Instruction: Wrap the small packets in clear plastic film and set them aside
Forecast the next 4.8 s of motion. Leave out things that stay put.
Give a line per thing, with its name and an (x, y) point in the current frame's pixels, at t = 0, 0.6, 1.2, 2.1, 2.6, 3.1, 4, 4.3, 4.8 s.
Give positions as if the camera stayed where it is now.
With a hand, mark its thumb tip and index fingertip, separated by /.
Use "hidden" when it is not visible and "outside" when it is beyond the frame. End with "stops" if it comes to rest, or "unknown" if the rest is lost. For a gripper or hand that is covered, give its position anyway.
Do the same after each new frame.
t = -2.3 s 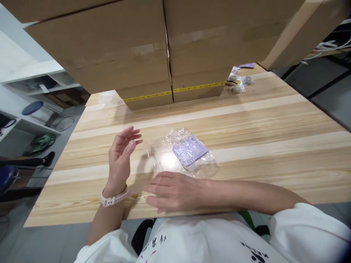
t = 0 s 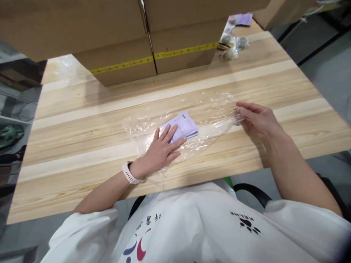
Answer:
clear plastic film sheet: (184, 133) (185, 140) (184, 137) (182, 138) (185, 144) (183, 150) (184, 149) stops
left hand: (180, 152)/(186, 140) (176, 160)/(185, 148) (159, 161)/(166, 161) (167, 150)/(158, 137) (169, 175)/(165, 178) (162, 210)/(154, 217) (175, 113)/(177, 108) (207, 116)/(202, 113) (176, 101)/(175, 104)
right hand: (236, 109)/(234, 105) (202, 130)/(195, 118) (180, 145)/(172, 124) (178, 141)/(173, 123) (177, 138)/(174, 120) (178, 138)/(174, 121) (177, 142)/(172, 124) stops

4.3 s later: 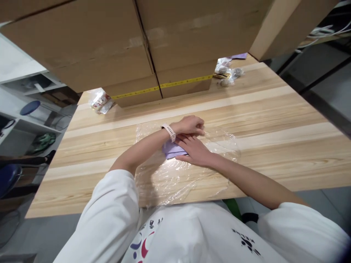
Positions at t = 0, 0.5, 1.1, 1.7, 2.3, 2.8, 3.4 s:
clear plastic film sheet: (184, 165) (181, 163) (181, 163) (181, 163) (181, 163) (174, 163) (137, 170)
stack of purple packets: (175, 148) (175, 148) (171, 141) (247, 69) (224, 62) stops
left hand: (204, 135)/(199, 132) (173, 122)/(173, 124) (171, 145)/(169, 138) (172, 148)/(174, 141) (166, 144)/(170, 140) (143, 170)/(141, 155) (134, 167)/(135, 150)
right hand: (175, 157)/(171, 141) (175, 159)/(172, 141) (177, 141)/(180, 141) (250, 72)/(247, 75) (230, 116)/(228, 115) (201, 167)/(198, 145) (139, 179)/(126, 167)

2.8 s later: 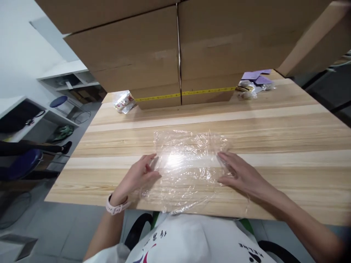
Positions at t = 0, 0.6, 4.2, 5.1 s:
clear plastic film sheet: (189, 169) (154, 171) hidden (128, 101)
clear plastic film sheet: (125, 102) (125, 102) (125, 102) (182, 144)
bunch of silver and red-gold foil packets: (126, 103) (126, 103) (126, 103) (182, 145)
left hand: (159, 172)/(158, 157) (150, 168)/(154, 151) (131, 101)/(127, 95) (189, 159)/(197, 148)
right hand: (219, 179)/(216, 155) (157, 180)/(146, 166) (158, 162)/(154, 167) (195, 139)/(193, 133)

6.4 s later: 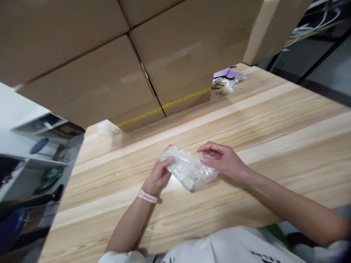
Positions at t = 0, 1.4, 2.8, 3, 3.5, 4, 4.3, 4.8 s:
clear plastic film sheet: (189, 167) (196, 155) (202, 178) stops
bunch of silver and red-gold foil packets: (185, 170) (194, 161) (194, 161) (193, 161) (196, 155) (199, 145) (202, 147) (248, 109)
left hand: (174, 157)/(172, 145) (151, 142)/(147, 148) (171, 203)/(168, 197) (182, 169)/(178, 157) (182, 164)/(178, 158) (197, 153)/(196, 147) (201, 155)/(198, 144) (206, 189)/(205, 165)
right hand: (199, 158)/(196, 152) (226, 142)/(225, 147) (202, 177)/(195, 156) (204, 176)/(194, 157) (203, 149)/(198, 145) (205, 152)/(198, 146) (205, 154)/(197, 146) (239, 114)/(246, 107)

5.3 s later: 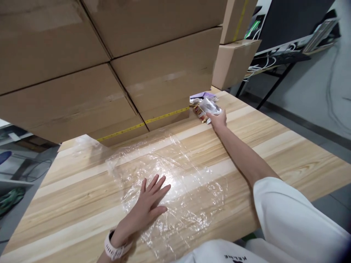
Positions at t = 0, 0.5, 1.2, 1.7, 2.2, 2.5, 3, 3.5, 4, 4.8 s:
clear plastic film sheet: (167, 190) (167, 190) (167, 190) (167, 190) (167, 190) (147, 239) (144, 200) (142, 190) (137, 195) (80, 165)
bunch of silver and red-gold foil packets: (208, 117) (202, 109) (198, 102) stops
left hand: (167, 207)/(171, 186) (167, 208)/(171, 185) (168, 208)/(171, 184) (167, 211)/(171, 187) outside/(121, 244) outside (100, 200)/(100, 201) (149, 212)/(145, 190) (121, 227)/(112, 203) unknown

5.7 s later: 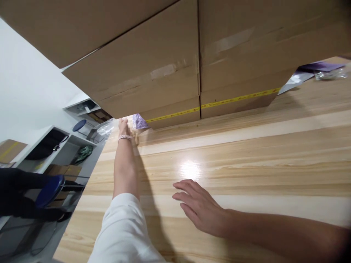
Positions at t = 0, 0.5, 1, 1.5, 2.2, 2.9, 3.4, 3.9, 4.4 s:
clear plastic film sheet: (139, 121) (139, 125) (139, 151) (202, 217) (255, 235) (278, 241) (275, 240) (251, 223) (270, 241)
stack of purple packets: (140, 122) (140, 125) (132, 159) (183, 206) (216, 213) (227, 171) (223, 176) (224, 176) (230, 177)
right hand: (185, 203)/(174, 201) (184, 202)/(175, 202) (186, 189)/(176, 180) (208, 198)/(201, 187) (274, 258)/(259, 220) outside (219, 144)/(221, 147) (260, 177)/(254, 166) (245, 194)/(248, 189)

